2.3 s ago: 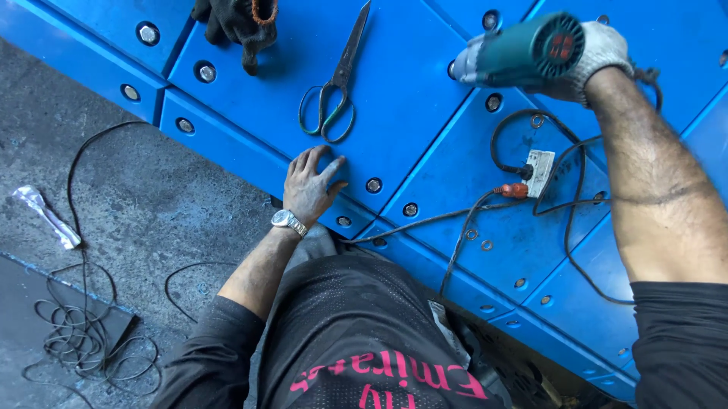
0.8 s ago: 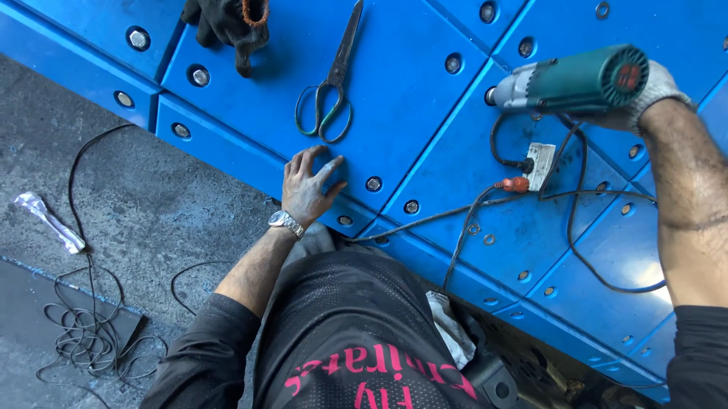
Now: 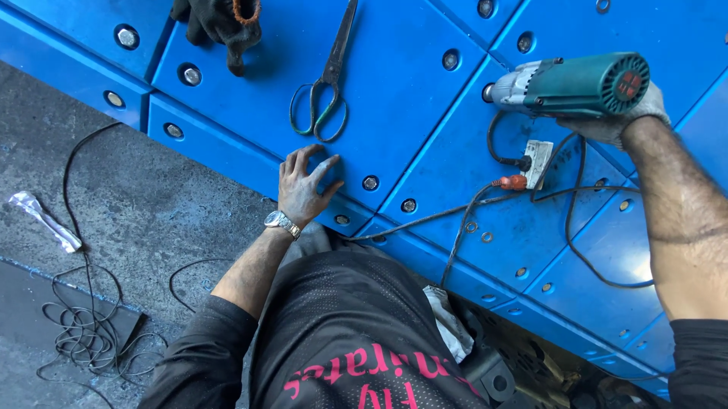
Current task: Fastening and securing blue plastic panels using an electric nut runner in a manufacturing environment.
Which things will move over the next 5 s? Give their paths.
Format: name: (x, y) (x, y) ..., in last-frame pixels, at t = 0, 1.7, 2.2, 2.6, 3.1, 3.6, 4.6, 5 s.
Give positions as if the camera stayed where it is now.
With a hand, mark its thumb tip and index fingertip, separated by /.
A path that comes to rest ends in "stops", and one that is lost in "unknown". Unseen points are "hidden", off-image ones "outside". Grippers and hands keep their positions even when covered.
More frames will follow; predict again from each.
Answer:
green electric nut runner: (571, 86) (605, 136) (488, 232) (491, 226) (509, 225) (512, 181) (505, 206) (507, 214)
left hand: (340, 186)/(336, 158) (339, 187)/(337, 159) (339, 188)/(341, 160) (336, 195)/(337, 174) (335, 195)/(334, 181) stops
right hand: (561, 126)/(572, 80) (597, 184)/(599, 145) (537, 233)/(518, 229) (502, 224)/(501, 211) (506, 227)/(511, 210) (477, 217)/(488, 220) (549, 204)/(525, 196) (547, 205)/(533, 205)

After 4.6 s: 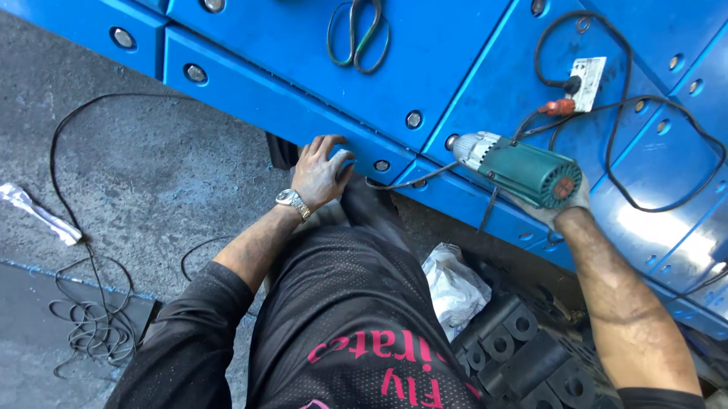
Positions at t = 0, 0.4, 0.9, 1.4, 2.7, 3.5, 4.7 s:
green electric nut runner: (520, 169) (521, 178) (522, 177) (520, 178) (499, 137) (506, 138) (536, 150)
left hand: (353, 167)/(352, 157) (351, 167)/(350, 158) (350, 166)/(349, 156) (349, 165)/(347, 155) (342, 159)/(339, 150) (346, 162)/(343, 151) (223, 70)/(222, 69)
right hand: (567, 164)/(541, 158) (563, 167)/(547, 167) (534, 175)/(533, 165) (539, 183)/(535, 157) (518, 129)/(502, 127) (531, 143)/(537, 137) (554, 150)/(547, 134)

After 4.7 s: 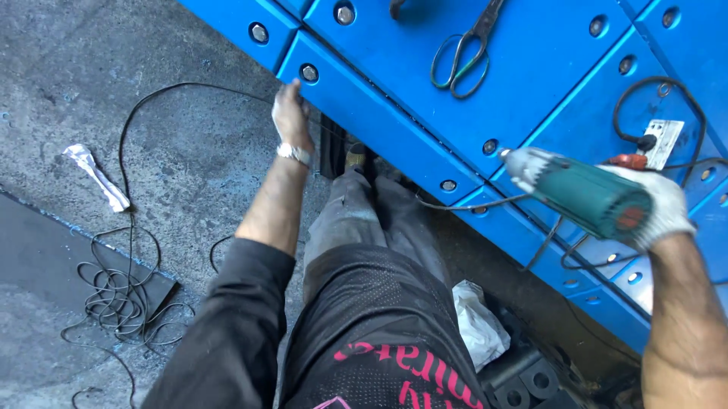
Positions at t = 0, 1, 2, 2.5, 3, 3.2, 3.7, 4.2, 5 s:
green electric nut runner: (580, 193) (451, 285) (456, 275) (434, 260) (420, 256) (415, 255) (413, 255) stops
left hand: (296, 83)/(293, 82) (410, 211)/(415, 177) (415, 188)/(446, 159) (401, 196)/(439, 162) (398, 195)/(438, 164) (397, 194)/(438, 165) (394, 195)/(433, 165) stops
right hand: (599, 194)/(592, 179) (427, 293)/(446, 281) (431, 276)/(446, 263) (439, 267)/(446, 253) (444, 267)/(446, 250) (439, 272)/(440, 259) (433, 270)/(439, 256) (435, 271)/(441, 256) (434, 270)/(436, 260)

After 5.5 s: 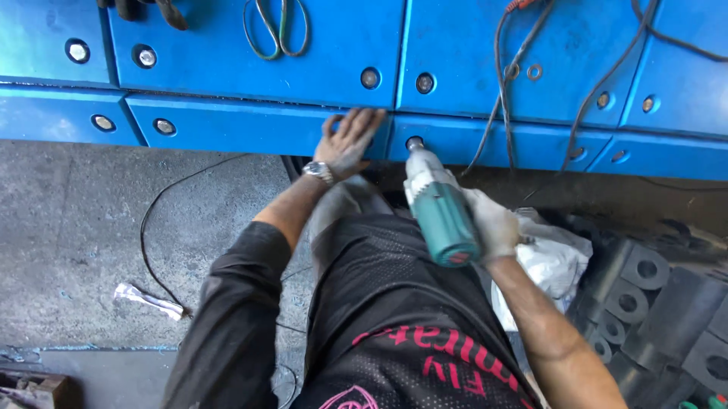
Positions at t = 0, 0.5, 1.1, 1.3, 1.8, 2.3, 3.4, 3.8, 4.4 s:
green electric nut runner: (440, 208) (412, 234) (394, 232) (389, 230) (390, 231) (390, 234) (408, 240) (395, 228) (391, 229)
left hand: (372, 172)/(384, 119) (361, 171)/(371, 119) (376, 157)/(378, 127) (373, 156)/(379, 127) (374, 165)/(377, 130) (375, 168)/(378, 131) (361, 178)/(376, 135) (361, 170)/(375, 133) (361, 168)/(375, 133)
right hand: (474, 210)/(463, 198) (436, 231)/(429, 212) (422, 227)/(418, 213) (425, 223)/(413, 203) (417, 229)/(413, 212) (416, 230)/(416, 215) (428, 242)/(426, 239) (424, 211)/(426, 211) (424, 230)/(421, 219)

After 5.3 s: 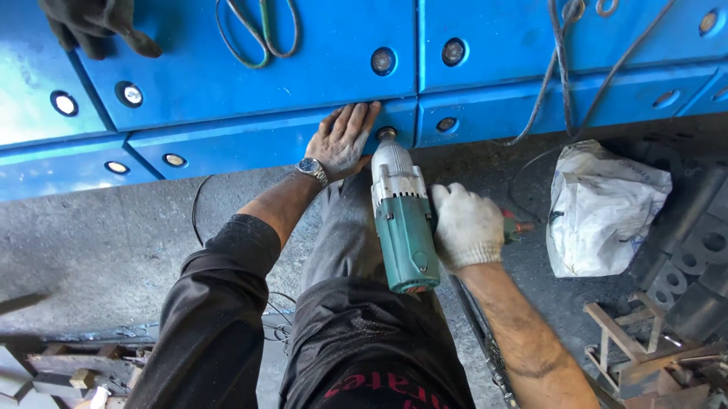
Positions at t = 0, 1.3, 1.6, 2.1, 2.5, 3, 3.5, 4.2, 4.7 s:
green electric nut runner: (403, 220) (372, 283) (355, 263) (360, 239) (372, 244) (404, 231) (386, 212) (378, 208) (370, 204)
left hand: (375, 156)/(375, 107) (329, 152)/(334, 107) (245, 207)/(231, 195) (266, 194)/(253, 182) (266, 138)/(242, 102) (331, 154)/(319, 93) (336, 160)/(340, 108) (343, 157)/(348, 109) (350, 146)/(346, 98)
right hand: (441, 219)/(444, 204) (388, 290)/(395, 274) (374, 268)/(378, 253) (366, 253)/(378, 233) (383, 250)/(383, 235) (411, 236)/(403, 228) (386, 215)/(388, 198) (375, 207)/(391, 196) (400, 197)/(399, 186)

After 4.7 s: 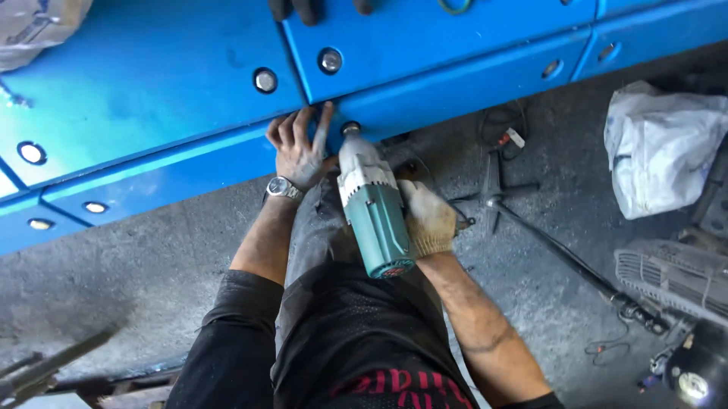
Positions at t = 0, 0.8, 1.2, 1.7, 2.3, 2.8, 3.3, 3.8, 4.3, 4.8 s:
green electric nut runner: (374, 209) (372, 209) (399, 209) (374, 221) (349, 210) (347, 219) (350, 213) (348, 218) (349, 216) (435, 185)
dark work glove with orange cuff: (309, 7) (309, 7) (309, 7) (309, 7) (309, 7) (309, 7) (309, 7) (309, 7) (309, 7) outside
left hand: (346, 152)/(328, 104) (340, 158)/(324, 110) (322, 156)/(303, 113) (335, 161)/(312, 115) (325, 164)/(293, 118) (320, 165)/(292, 120) (325, 167)/(298, 121) (327, 168)/(299, 122) (307, 157)/(278, 113) outside
right hand: (405, 196)/(401, 185) (410, 197)/(400, 183) (393, 215)/(403, 198) (364, 231)/(373, 206) (373, 205)/(368, 185) (387, 207)/(375, 190) (387, 215)/(380, 193) (380, 198)/(381, 197) (388, 215)/(374, 192) (450, 178)/(440, 178)

